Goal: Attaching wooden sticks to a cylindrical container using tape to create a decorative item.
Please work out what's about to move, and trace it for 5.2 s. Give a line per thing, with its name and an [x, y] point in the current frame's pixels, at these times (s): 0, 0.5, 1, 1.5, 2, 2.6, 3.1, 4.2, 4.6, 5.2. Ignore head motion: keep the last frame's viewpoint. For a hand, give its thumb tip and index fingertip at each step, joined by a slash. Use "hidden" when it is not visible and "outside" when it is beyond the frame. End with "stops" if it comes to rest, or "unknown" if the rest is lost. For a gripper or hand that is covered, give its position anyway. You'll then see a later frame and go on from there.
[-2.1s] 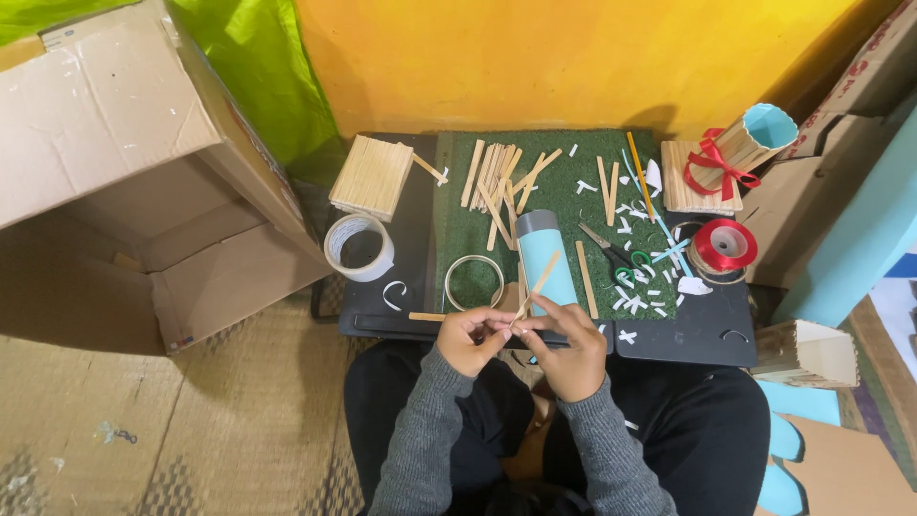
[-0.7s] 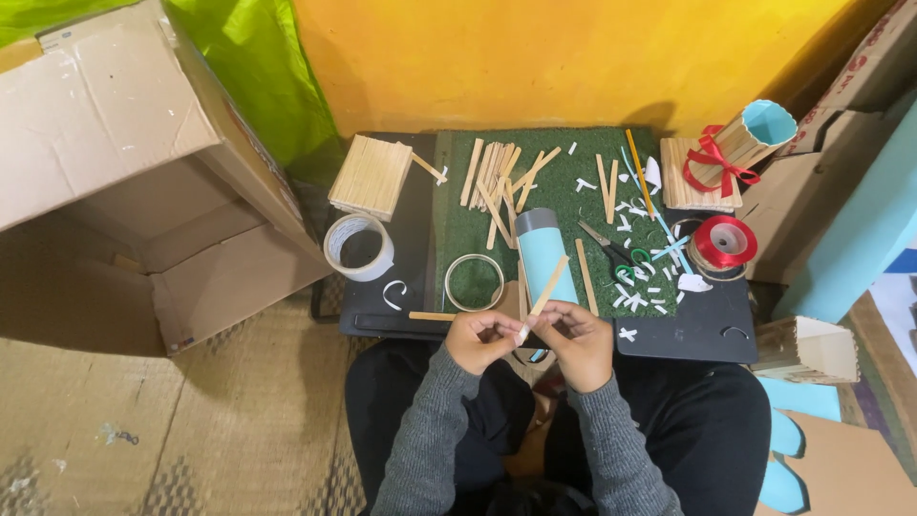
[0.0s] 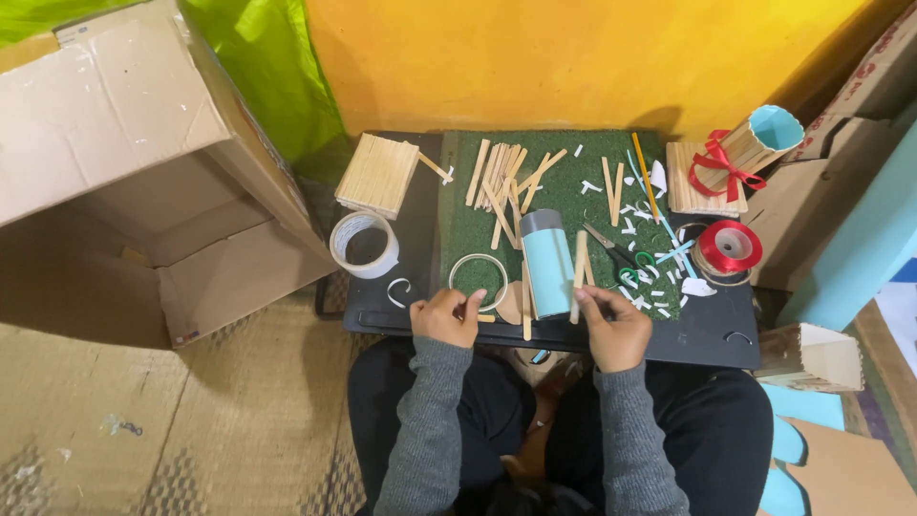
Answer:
thin white tape roll: [479, 282] [481, 277] [502, 288] [504, 297] [498, 293] [503, 308] [464, 270] stops
wooden craft stick: [579, 277] [557, 274] [555, 274] [555, 274] [555, 274] [555, 274] [555, 274] [558, 286] stops
left hand: [483, 293]/[468, 306] [482, 300]/[484, 297] [514, 322]/[506, 311] [514, 318]/[506, 310] [511, 324]/[508, 315] [514, 330]/[508, 338] [480, 293]/[485, 283] [513, 310]/[509, 296] [519, 313]/[520, 303] [525, 319]/[523, 312]
right hand: [577, 295]/[587, 289] [573, 284]/[579, 278] [518, 315]/[527, 299] [523, 319]/[527, 320] [519, 318]/[516, 318] [523, 325]/[524, 337] [557, 295]/[595, 269] [550, 318]/[561, 312] [531, 321]/[565, 296] [532, 319]/[563, 304]

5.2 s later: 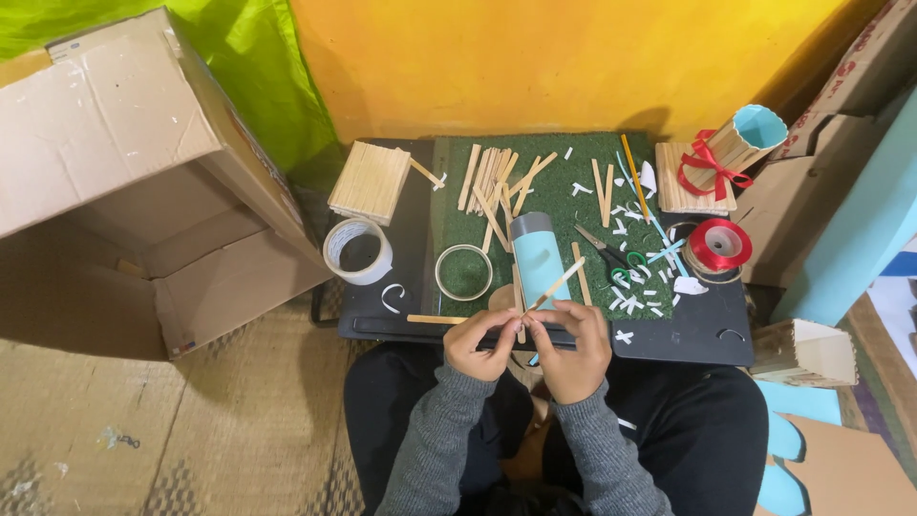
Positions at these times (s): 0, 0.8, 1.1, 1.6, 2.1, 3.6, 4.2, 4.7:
wooden craft stick: [555, 287] [564, 298] [571, 292] [552, 279] [553, 280] [548, 291] [543, 348] [538, 334]
left hand: [518, 317]/[516, 310] [516, 322]/[520, 324] [522, 325]/[526, 322] [517, 321]/[527, 321] [518, 324]/[531, 327] [509, 324]/[514, 327] [516, 336]/[527, 345] [529, 337]/[537, 338]
right hand: [526, 317]/[555, 301] [543, 315]/[577, 283] [553, 309]/[585, 301] [526, 325]/[532, 318] [531, 325]/[536, 325] [653, 297]/[643, 276] [558, 333]/[573, 292] [544, 333]/[551, 305]

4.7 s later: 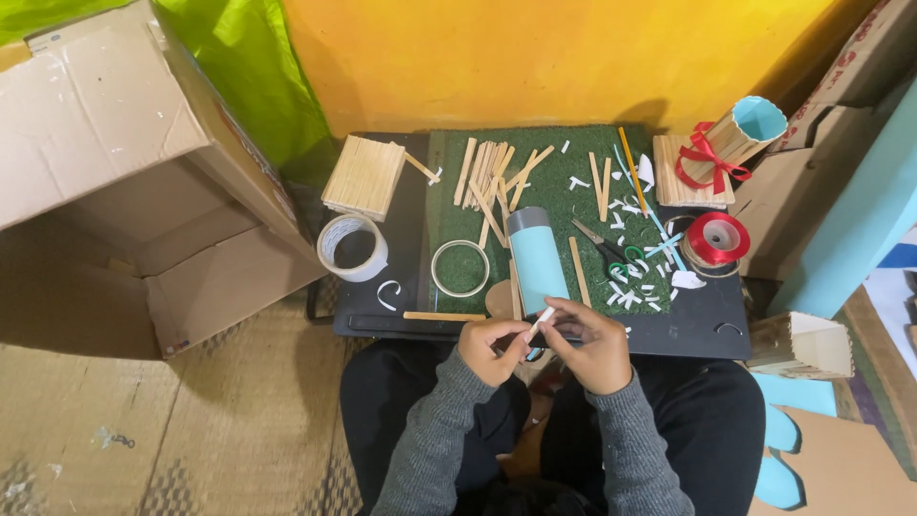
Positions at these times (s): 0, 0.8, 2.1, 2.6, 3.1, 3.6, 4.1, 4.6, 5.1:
wooden craft stick: [534, 330] [535, 332] [530, 337] [531, 337] [534, 335] [526, 332] [517, 309] [523, 324] [558, 294]
left hand: [525, 332]/[534, 333] [523, 337]/[531, 342] [523, 339]/[531, 344] [523, 338]/[527, 347] [524, 338]/[531, 346] [518, 333]/[526, 339] [507, 322]/[516, 324] [523, 320]/[523, 322] [512, 300]/[509, 281]
right hand: [540, 329]/[548, 300] [537, 333]/[538, 330] [541, 322]/[542, 324] [534, 335]/[537, 330] [549, 318]/[551, 327] [567, 310]/[556, 301] [625, 287]/[635, 287] [612, 297]/[610, 289] [551, 312]/[556, 307]

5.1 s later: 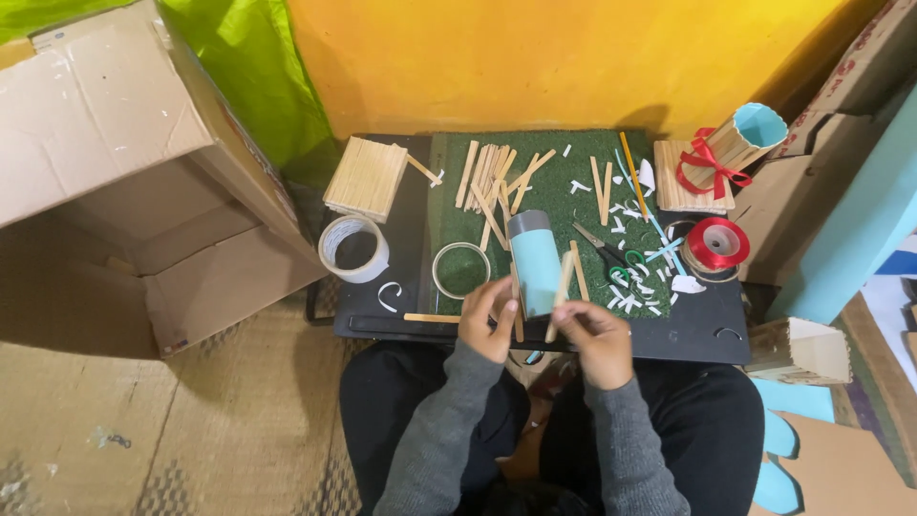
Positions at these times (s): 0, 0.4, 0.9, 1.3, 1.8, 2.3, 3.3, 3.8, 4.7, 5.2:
blue and gray cylindrical container: [537, 264] [558, 258] [562, 232] [535, 240] [532, 243] [531, 244] stops
wooden craft stick: [560, 297] [599, 248] [614, 272] [563, 255] [549, 260] [546, 263] [546, 250] [553, 265] [540, 267] [539, 268]
left hand: [514, 302]/[511, 283] [560, 293]/[547, 276] [573, 286]/[530, 205] [529, 255]/[507, 211] [527, 255]/[510, 218] [530, 256]/[510, 219] [524, 255]/[497, 223] [528, 256]/[503, 222] [533, 260]/[500, 221] [533, 265]/[506, 224]
right hand: [554, 314]/[558, 309] [598, 264]/[597, 258] [604, 276]/[599, 273] [569, 276]/[570, 267] [555, 278]/[556, 272] [551, 280]/[550, 276] [569, 270]/[569, 267] [563, 276]/[560, 273] [547, 281]/[549, 278] [543, 283]/[547, 279]

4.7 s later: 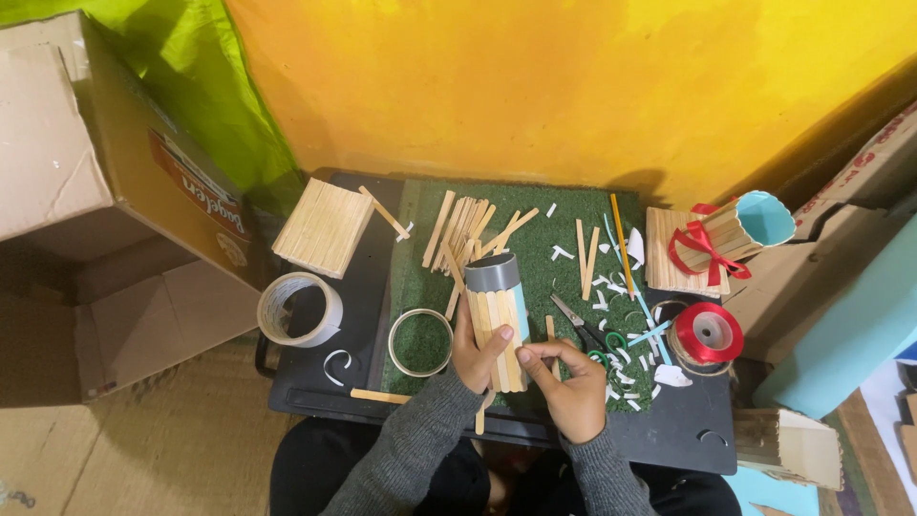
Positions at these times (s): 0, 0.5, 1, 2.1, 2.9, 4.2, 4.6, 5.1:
blue and gray cylindrical container: [500, 322] [501, 326] [501, 326] [538, 357] [524, 337] [496, 320] [495, 321] [486, 324]
wooden craft stick: [516, 340] [514, 342] [514, 342] [536, 373] [526, 350] [508, 331] [506, 334] hidden
left hand: [509, 331]/[476, 280] [509, 335]/[483, 283] [504, 333]/[490, 285] [533, 360]/[522, 304] [522, 333]/[508, 293] [500, 321]/[457, 263] [497, 328]/[452, 268] [504, 342]/[473, 285]
right hand: [522, 359]/[524, 355] [517, 364]/[521, 359] [517, 364]/[519, 363] [553, 327]/[557, 308] [523, 345]/[550, 294] [506, 401]/[514, 331] [507, 399]/[507, 337] [510, 377]/[525, 310]

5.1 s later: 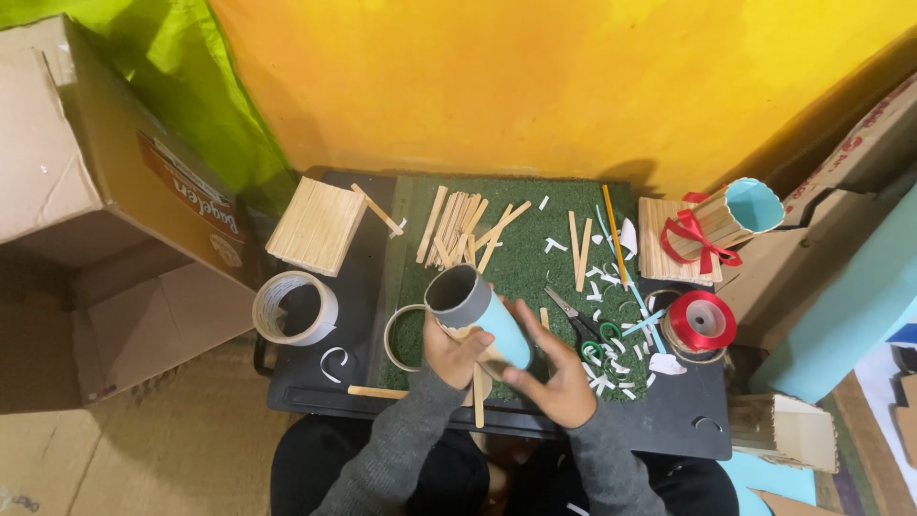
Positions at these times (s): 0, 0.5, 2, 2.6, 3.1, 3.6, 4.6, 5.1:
blue and gray cylindrical container: [480, 321] [526, 368] [520, 308] stops
wooden craft stick: [444, 257] [444, 257] [444, 257] [444, 257] [444, 257] [453, 286] [529, 327] [525, 322]
wooden craft stick: [477, 384] [477, 384] [477, 384] [470, 358] [472, 378] stops
left hand: [498, 339]/[466, 282] [578, 396]/[509, 330] [461, 333]/[443, 344] [471, 339]/[466, 331] [462, 311]/[453, 312] [452, 289]/[446, 289] [521, 334]/[519, 332] [486, 323]/[471, 323]
right hand: [505, 373]/[519, 306] [576, 360]/[529, 340] [513, 348]/[547, 294] [607, 320]/[622, 291] [577, 337]/[584, 325] [576, 343]/[585, 328] [547, 347]/[549, 331] [541, 344]/[542, 328]

